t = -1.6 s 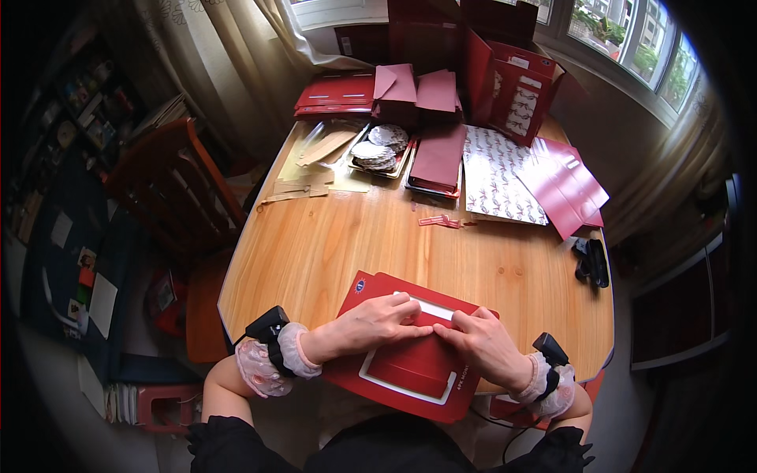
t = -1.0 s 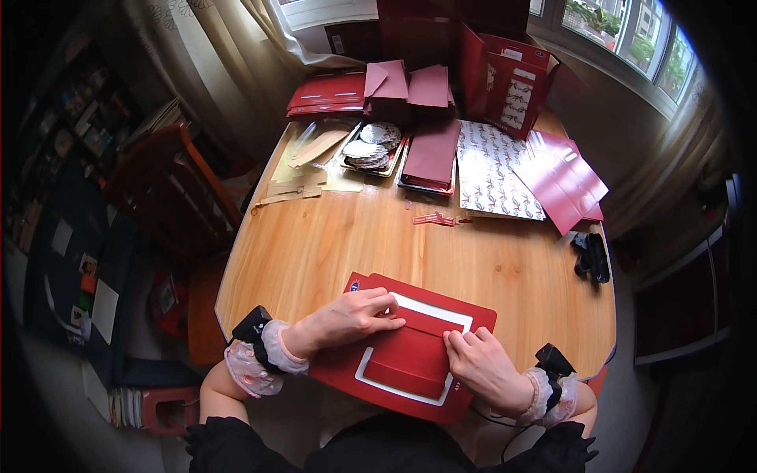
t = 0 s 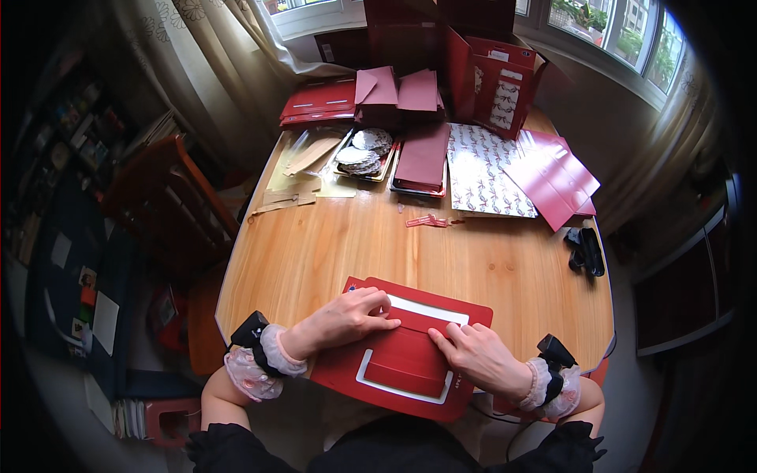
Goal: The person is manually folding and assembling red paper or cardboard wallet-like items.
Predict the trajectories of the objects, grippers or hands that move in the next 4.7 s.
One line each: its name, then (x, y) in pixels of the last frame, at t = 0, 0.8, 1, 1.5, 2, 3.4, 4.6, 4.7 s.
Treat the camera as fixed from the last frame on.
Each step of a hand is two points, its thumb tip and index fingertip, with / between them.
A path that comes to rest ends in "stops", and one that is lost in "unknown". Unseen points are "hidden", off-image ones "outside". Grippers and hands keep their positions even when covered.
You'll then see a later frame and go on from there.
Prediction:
red die-cut money wallet card sleeve: (405, 350) (408, 349) (407, 349) (409, 349) (410, 350) (405, 357) (416, 301) (416, 300)
left hand: (384, 326)/(396, 325) (375, 307)/(393, 301) (363, 286)/(374, 277) (354, 278)/(358, 266) (354, 293)/(354, 277) (364, 311)/(358, 279) (373, 233)/(368, 215) (372, 234)/(368, 217)
right hand: (453, 352)/(434, 328) (472, 334)/(461, 320) (468, 319)/(460, 302) (457, 313)/(453, 285) (470, 318)/(466, 294) (462, 327)/(466, 311) (479, 274)/(474, 263) (479, 274)/(474, 263)

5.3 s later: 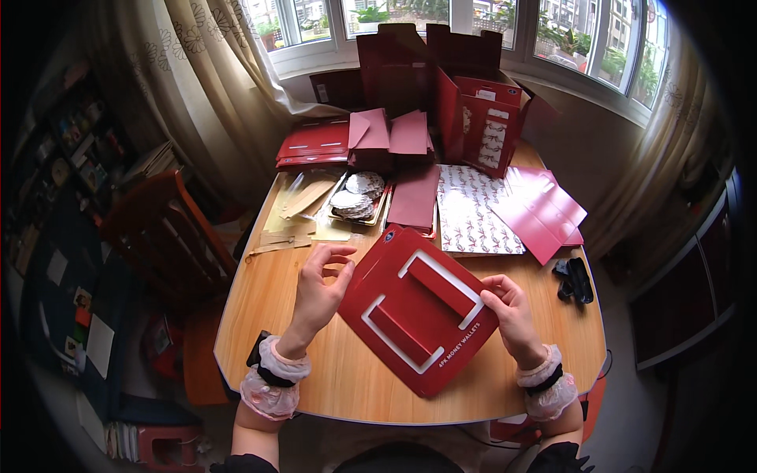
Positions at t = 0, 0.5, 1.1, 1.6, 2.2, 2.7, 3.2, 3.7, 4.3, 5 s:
red die-cut money wallet card sleeve: (418, 310) (417, 306) (414, 352) (397, 343) (444, 323) (426, 353) (418, 361) (433, 362) (437, 350) (439, 357)
left hand: (353, 265)/(354, 252) (396, 320)/(407, 315) (418, 288)/(419, 273) (431, 291)/(436, 274) (408, 274)/(404, 242) (409, 295)/(414, 281) (412, 300)/(413, 285) (417, 312)/(418, 290) (400, 296)/(414, 275) (403, 311)/(413, 279)
right hand: (480, 293)/(476, 286) (480, 291)/(481, 267) (465, 303)/(464, 280) (473, 287)/(466, 278) (498, 275)/(498, 254) (478, 297)/(475, 276) (467, 313)/(465, 289) (470, 308)/(473, 272) (482, 298)/(484, 279) (491, 297)/(493, 277)

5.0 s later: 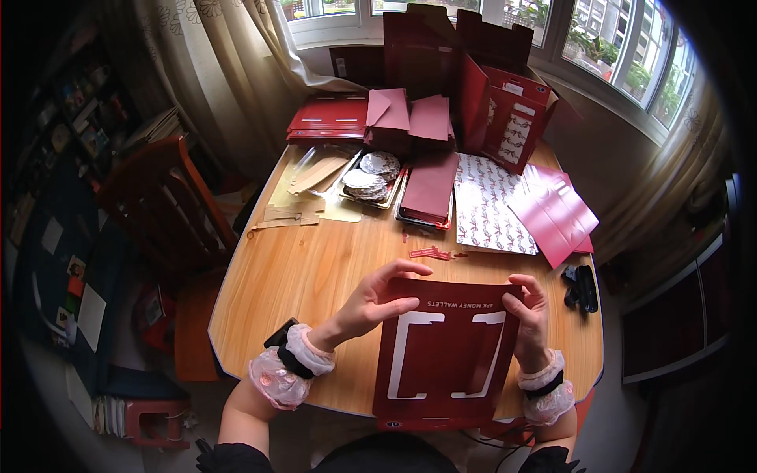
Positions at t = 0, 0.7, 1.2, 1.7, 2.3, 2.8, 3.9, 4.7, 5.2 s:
red die-cut money wallet card sleeve: (447, 355) (454, 364) (454, 372) (452, 366) (412, 299) (450, 310) (473, 315) (462, 305) (461, 299)
left hand: (417, 304)/(429, 272) (403, 318)/(425, 255) (404, 333)/(436, 267) (405, 316)/(429, 269) (339, 237)/(339, 197) (413, 292)/(409, 245) (431, 332)/(440, 281) (423, 333)/(434, 265) (427, 325)/(431, 269)
right hand: (504, 297)/(508, 277) (504, 298)/(505, 282) (503, 300)/(503, 282) (507, 282)/(508, 264) (545, 277)/(544, 265) (451, 362)/(452, 326) (448, 357)/(444, 321) (459, 360)/(447, 313) (465, 349)/(459, 308)

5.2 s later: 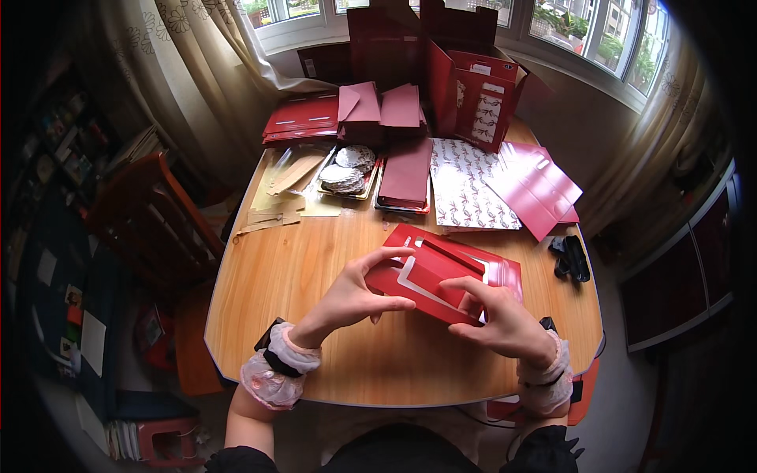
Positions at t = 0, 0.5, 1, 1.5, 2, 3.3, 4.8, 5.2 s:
red die-cut money wallet card sleeve: (445, 279) (445, 275) (444, 272) (439, 267) (445, 269) (444, 269) (426, 254) (422, 251)
left hand: (413, 308)/(413, 252) (415, 305)/(412, 254) (416, 304)/(410, 254) (410, 296)/(404, 248) (409, 298)/(405, 246) (408, 294)/(402, 263) (389, 271)/(384, 246) (391, 268)/(383, 243)
right hand: (455, 329)/(444, 288) (459, 328)/(445, 290) (461, 330)/(445, 297) (465, 326)/(449, 288) (477, 330)/(464, 297) (466, 329)/(450, 290) (470, 299)/(456, 276) (470, 294)/(473, 274)

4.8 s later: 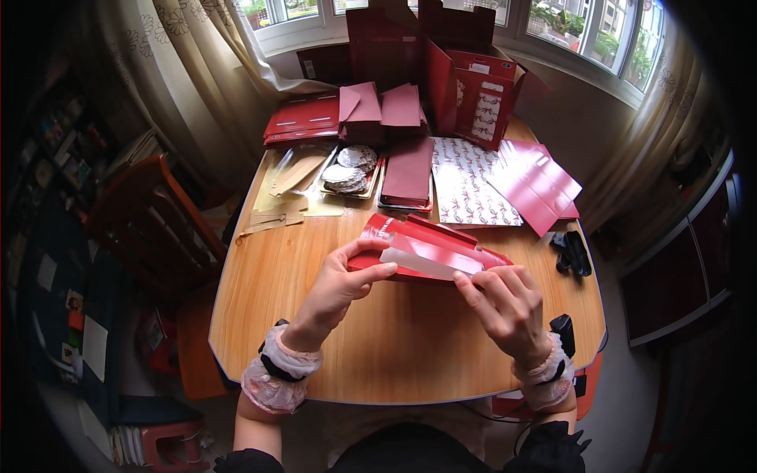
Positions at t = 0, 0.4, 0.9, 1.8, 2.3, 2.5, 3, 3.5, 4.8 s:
red die-cut money wallet card sleeve: (431, 252) (426, 249) (442, 265) (447, 270) (453, 270) (458, 270) (456, 271) (462, 272) (461, 277)
left hand: (394, 269)/(388, 245) (397, 267)/(387, 242) (410, 296)/(407, 256) (413, 298)/(409, 261) (412, 289)/(403, 245) (410, 284)/(397, 244) (410, 284)/(387, 252) (423, 309)/(427, 283) (431, 316)/(452, 306)
right hand: (474, 295)/(460, 272) (474, 290)/(477, 271) (462, 343)/(459, 311) (459, 335)/(454, 308) (470, 330)/(465, 305) (474, 328)/(469, 303) (472, 328)/(467, 302) (475, 327)/(470, 303) (474, 332)/(463, 309)

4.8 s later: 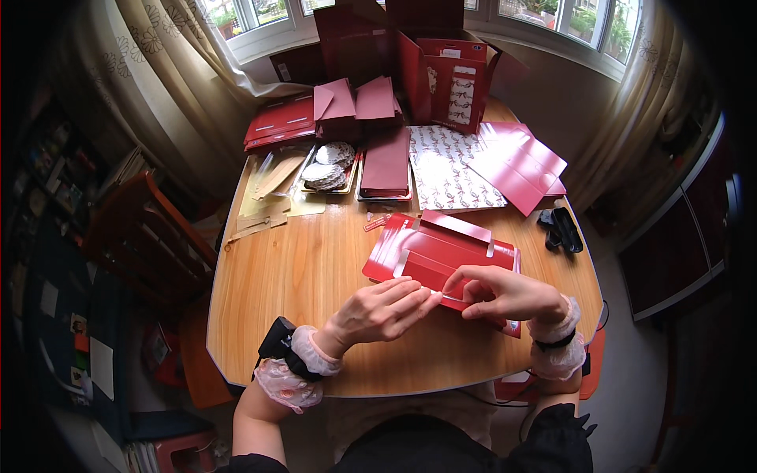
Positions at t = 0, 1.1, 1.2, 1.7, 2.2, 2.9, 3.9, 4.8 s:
red die-cut money wallet card sleeve: (445, 263) (443, 251) (443, 251) (446, 251) (443, 254) (451, 256) (443, 276) (442, 278)
left hand: (418, 304)/(438, 292) (356, 243)/(349, 230) (352, 241)/(363, 237) (385, 263)/(367, 226) (396, 270)/(372, 231) (405, 283)/(382, 250) (387, 326)/(377, 265) (414, 335)/(418, 310)
right hand: (463, 317)/(450, 295) (469, 305)/(460, 286) (471, 304)/(462, 285) (475, 302)/(465, 279) (471, 306)/(462, 281) (453, 302)/(445, 267) (444, 331)/(422, 296) (464, 330)/(443, 298)

